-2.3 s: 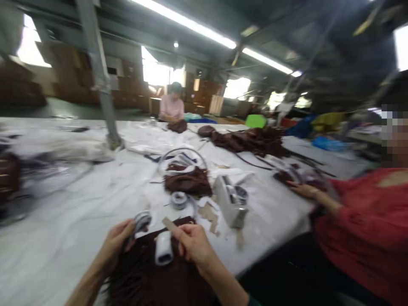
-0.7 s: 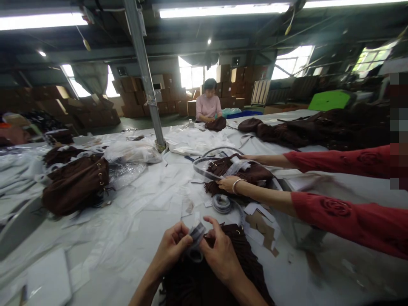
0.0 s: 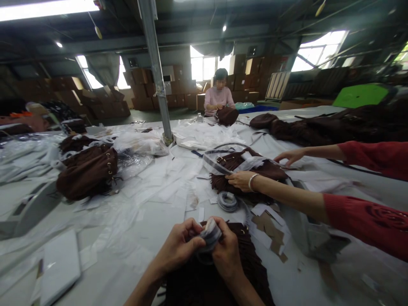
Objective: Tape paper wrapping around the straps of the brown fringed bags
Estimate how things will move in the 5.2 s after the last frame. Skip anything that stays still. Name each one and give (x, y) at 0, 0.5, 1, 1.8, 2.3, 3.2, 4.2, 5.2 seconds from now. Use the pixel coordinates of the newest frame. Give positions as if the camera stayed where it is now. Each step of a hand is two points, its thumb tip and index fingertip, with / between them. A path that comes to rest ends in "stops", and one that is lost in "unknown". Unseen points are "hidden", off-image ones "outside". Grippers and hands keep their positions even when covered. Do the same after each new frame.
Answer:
coiled plastic-wrapped strap: (210, 234) (200, 226) (209, 231) (210, 227) (209, 232) (197, 224) (198, 248) (196, 247)
small paper strip: (207, 228) (199, 220) (202, 224) (201, 236) (200, 236) (206, 238) (204, 237) (197, 243)
left hand: (205, 239)/(200, 236) (199, 229)/(195, 233) (205, 238)/(200, 237) (205, 235)/(202, 233) (206, 240)/(213, 233) (199, 227)/(199, 238) (205, 260)/(205, 260) (196, 250)/(193, 261)
right hand: (206, 232)/(204, 223) (208, 236)/(205, 238) (209, 239)/(199, 226) (205, 235)/(200, 222) (206, 239)/(201, 228) (201, 245)/(203, 232) (204, 239)/(206, 244) (203, 242)/(192, 246)

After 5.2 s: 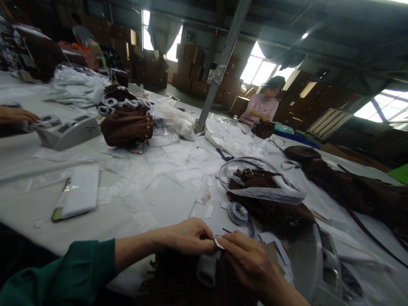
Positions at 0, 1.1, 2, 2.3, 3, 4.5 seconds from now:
small paper strip: (219, 243) (212, 253) (212, 252) (212, 252) (214, 247) (212, 251)
piece of clear tape: hidden hidden outside outside (217, 254) (218, 253)
left hand: (214, 249)/(207, 256) (220, 260)/(217, 267) unknown
right hand: (227, 246)/(214, 244) (290, 282)/(280, 266) outside outside (218, 255)/(211, 267) (214, 258)/(222, 278)

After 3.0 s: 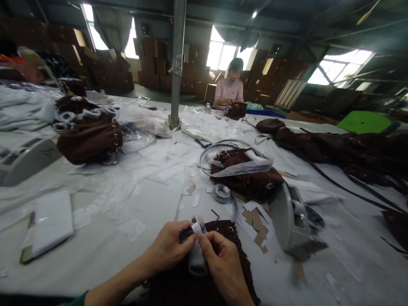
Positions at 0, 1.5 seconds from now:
left hand: (195, 236)/(194, 242) (192, 225)/(186, 242)
right hand: (198, 233)/(197, 246) (195, 237)/(206, 252)

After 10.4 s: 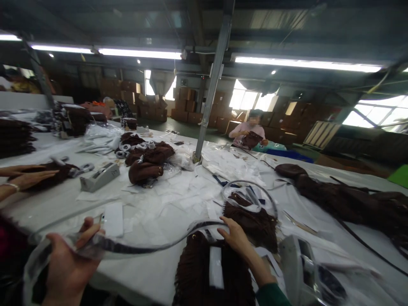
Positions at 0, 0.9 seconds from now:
brown fringed bag with long sleeved strap: (212, 268) (185, 270)
left hand: (49, 230)/(87, 222) (122, 241)/(147, 228)
right hand: (219, 229)/(219, 217) (184, 234)/(174, 220)

